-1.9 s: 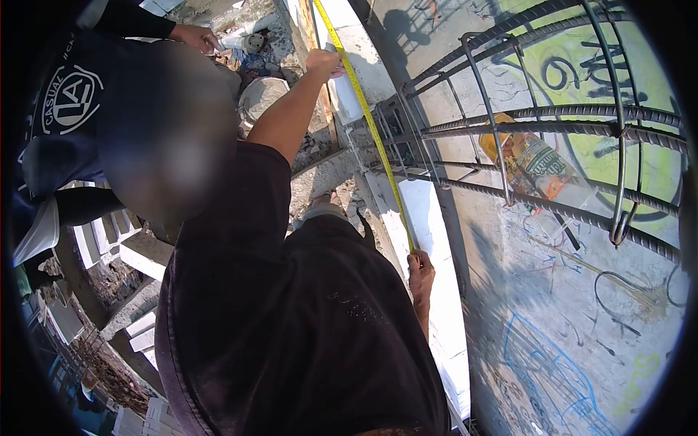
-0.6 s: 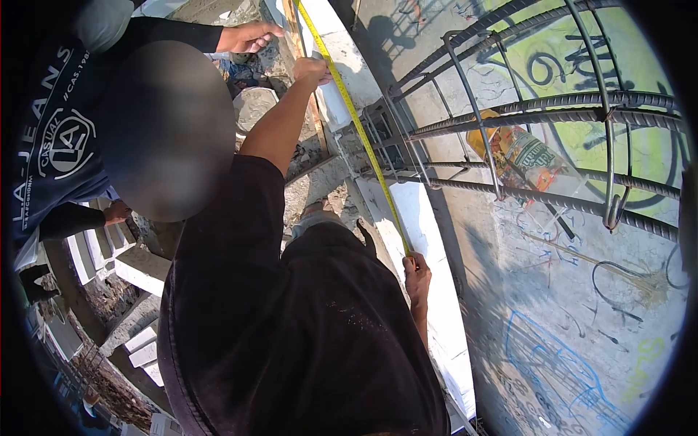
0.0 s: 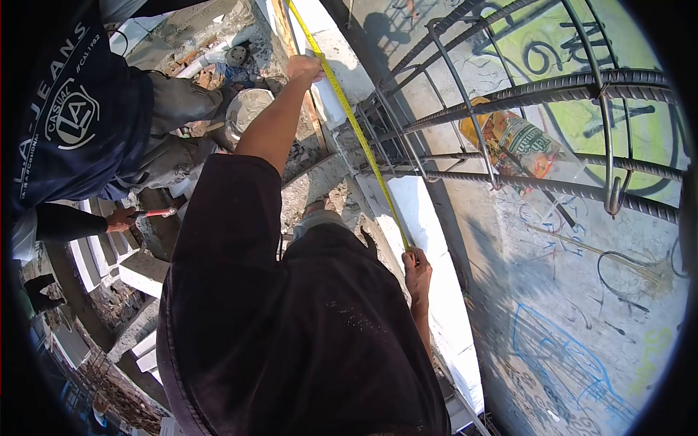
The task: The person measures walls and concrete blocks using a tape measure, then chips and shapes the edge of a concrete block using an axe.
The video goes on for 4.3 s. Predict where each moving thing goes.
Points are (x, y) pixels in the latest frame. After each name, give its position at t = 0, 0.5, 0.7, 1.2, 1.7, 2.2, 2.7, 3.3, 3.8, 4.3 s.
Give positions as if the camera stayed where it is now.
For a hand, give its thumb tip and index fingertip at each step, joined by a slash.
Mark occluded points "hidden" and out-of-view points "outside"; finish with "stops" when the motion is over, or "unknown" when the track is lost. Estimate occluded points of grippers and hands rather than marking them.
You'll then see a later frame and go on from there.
orange and black tape measure with yellow blade: (410, 256) (401, 277) (418, 271) (419, 258) (420, 257) (413, 274) (421, 255) (418, 256) (415, 265) (407, 317)
left hand: (322, 60)/(321, 65) (314, 48)/(315, 53) (332, 62)/(335, 69) (343, 75)/(342, 78) (342, 74)/(341, 77) (337, 72)/(336, 77) (343, 75)/(341, 75) (346, 74)/(345, 78) (340, 74)/(342, 78) (357, 112)/(358, 117)
right hand: (406, 257)/(409, 252) (396, 275)/(399, 266) (410, 269)/(415, 259) (411, 259)/(418, 249) (412, 258)/(418, 248) (403, 272)/(411, 261) (413, 256)/(419, 246) (414, 255)/(418, 247) (410, 264)/(415, 254) (408, 314)/(411, 305)

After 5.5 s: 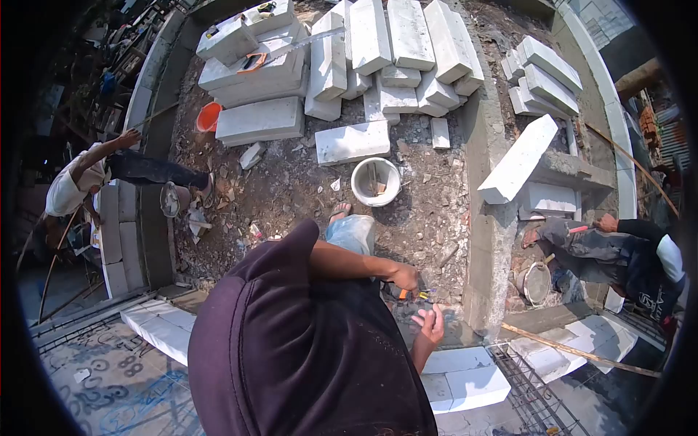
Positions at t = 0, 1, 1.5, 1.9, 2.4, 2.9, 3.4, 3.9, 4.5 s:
orange and black tape measure with yellow blade: (401, 292) (282, 227) (214, 191) (183, 158) (217, 142) (216, 149) (232, 140) (222, 134) (211, 130)
left hand: (415, 296)/(415, 297) (297, 212)/(296, 218) (225, 178)/(222, 188) (185, 149)/(187, 155) (215, 133)/(218, 137) (216, 139)/(218, 144) (239, 133)/(238, 138) (228, 128)/(228, 131) (217, 124)/(217, 125)
right hand: (430, 310)/(435, 304) (302, 207)/(306, 208) (234, 173)/(238, 175) (223, 151)/(229, 151) (280, 118)/(293, 108) (285, 115)/(297, 107) (241, 131)/(242, 132) (261, 115)/(262, 113) (267, 110)/(267, 105)

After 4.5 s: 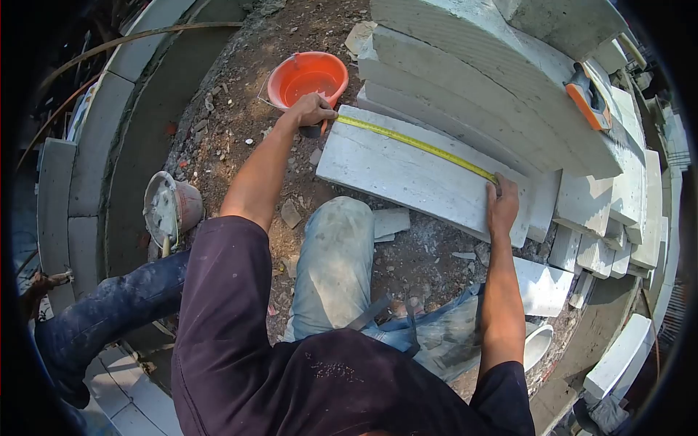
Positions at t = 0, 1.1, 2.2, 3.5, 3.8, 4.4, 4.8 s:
orange and black tape measure with yellow blade: (315, 126) (310, 123) (313, 118) (314, 153) (310, 189) (517, 252) (523, 274)
left hand: (334, 116)/(329, 117) (332, 113)/(329, 116) (337, 109)/(331, 112) (321, 139)/(315, 140) (342, 186)/(333, 179) (533, 232)/(517, 183) (353, 103)/(325, 103)
right hand: (491, 182)/(497, 172) (526, 196)/(529, 190) (527, 198)/(530, 192) (519, 237)/(521, 237) (494, 245)/(496, 241) (555, 249)/(530, 233) (535, 280)/(544, 283)

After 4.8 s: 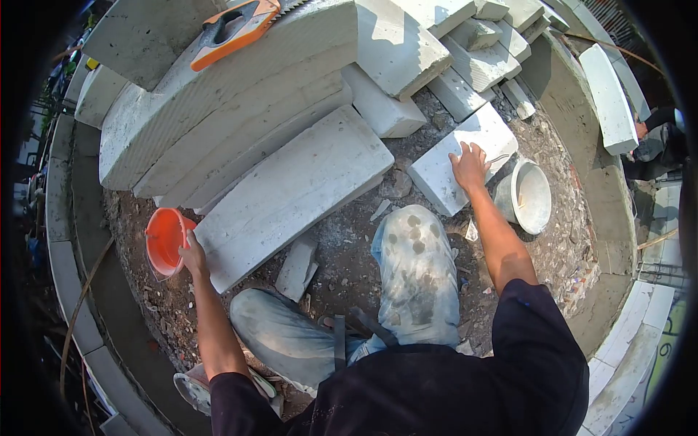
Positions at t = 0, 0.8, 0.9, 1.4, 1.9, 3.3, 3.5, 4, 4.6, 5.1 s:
orange and black tape measure with yellow blade: (412, 182) (466, 171) stops
long white concrete block: (292, 196) (294, 200) (296, 200) (335, 247) (462, 350) (460, 330) (466, 336) (462, 336) (462, 327) (462, 327)
small axe: hidden hidden hidden hidden hidden (423, 381) (430, 366) (383, 379) outside outside
left hand: (189, 230)/(183, 245) (193, 237)/(199, 248) (192, 233)/(198, 245) (182, 254)/(211, 253) (506, 190)/(455, 195) (464, 380)/(480, 393) (476, 383)/(492, 395) (468, 382)/(487, 393) (451, 384)/(472, 391) (452, 386)/(473, 396)
right hand: (450, 157)/(462, 147) (385, 162)/(386, 165) (378, 148)/(378, 157) (451, 220)/(456, 200) (556, 430)/(550, 414) (416, 381)/(420, 387) (425, 365)/(428, 367) (371, 380)/(364, 383) outside/(431, 431) outside/(427, 434)

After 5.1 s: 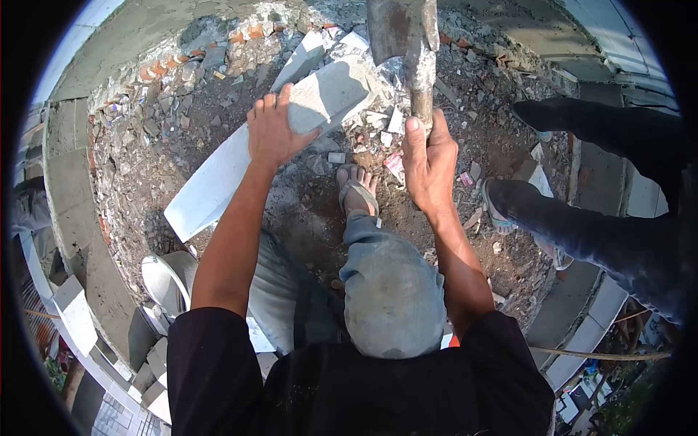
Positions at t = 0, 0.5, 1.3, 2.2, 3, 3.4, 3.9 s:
long white concrete block: (267, 142) (267, 140) (266, 135) (276, 132) (274, 133) (279, 128) (278, 127)
small axe: (420, 82) (410, 99) (443, 32) (455, 11) (425, 88) (400, 83) (410, 49)
right hand: (411, 117)/(413, 124) (406, 118)/(405, 131) (410, 68)/(413, 63) (422, 25)/(412, 44) (426, 110)/(419, 132) (401, 97)/(406, 125) (402, 63)/(404, 96)

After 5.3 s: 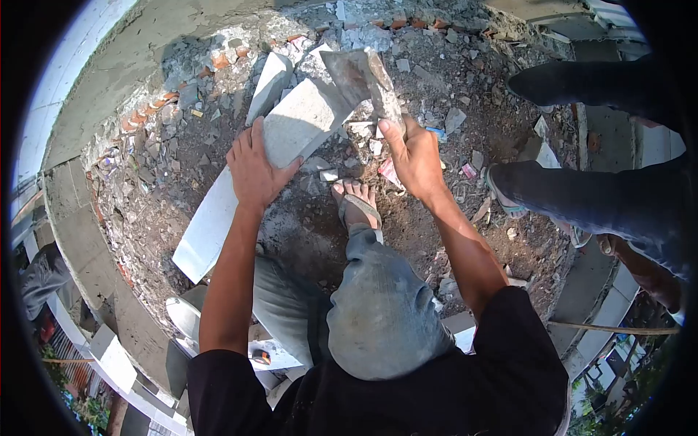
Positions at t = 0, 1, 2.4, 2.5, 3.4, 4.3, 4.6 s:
long white concrete block: (260, 167) (257, 165) (256, 165) (256, 166) (272, 197) (287, 199) (253, 166)
small axe: (385, 107) (371, 39) (357, 57) (373, 49) (406, 123) (385, 115) (385, 115)
left hand: (297, 161)/(260, 120) (295, 159)/(259, 119) (296, 157)/(258, 116) (295, 159)/(258, 117) (322, 193)/(286, 153) (188, 263)/(212, 255) (147, 291)/(162, 257)
right hand: (382, 123)/(395, 131) (358, 49)/(364, 81) (344, 78)/(366, 98) (357, 66)/(363, 85) (401, 121)/(423, 112) (355, 130)/(360, 132) (384, 44)/(330, 69)

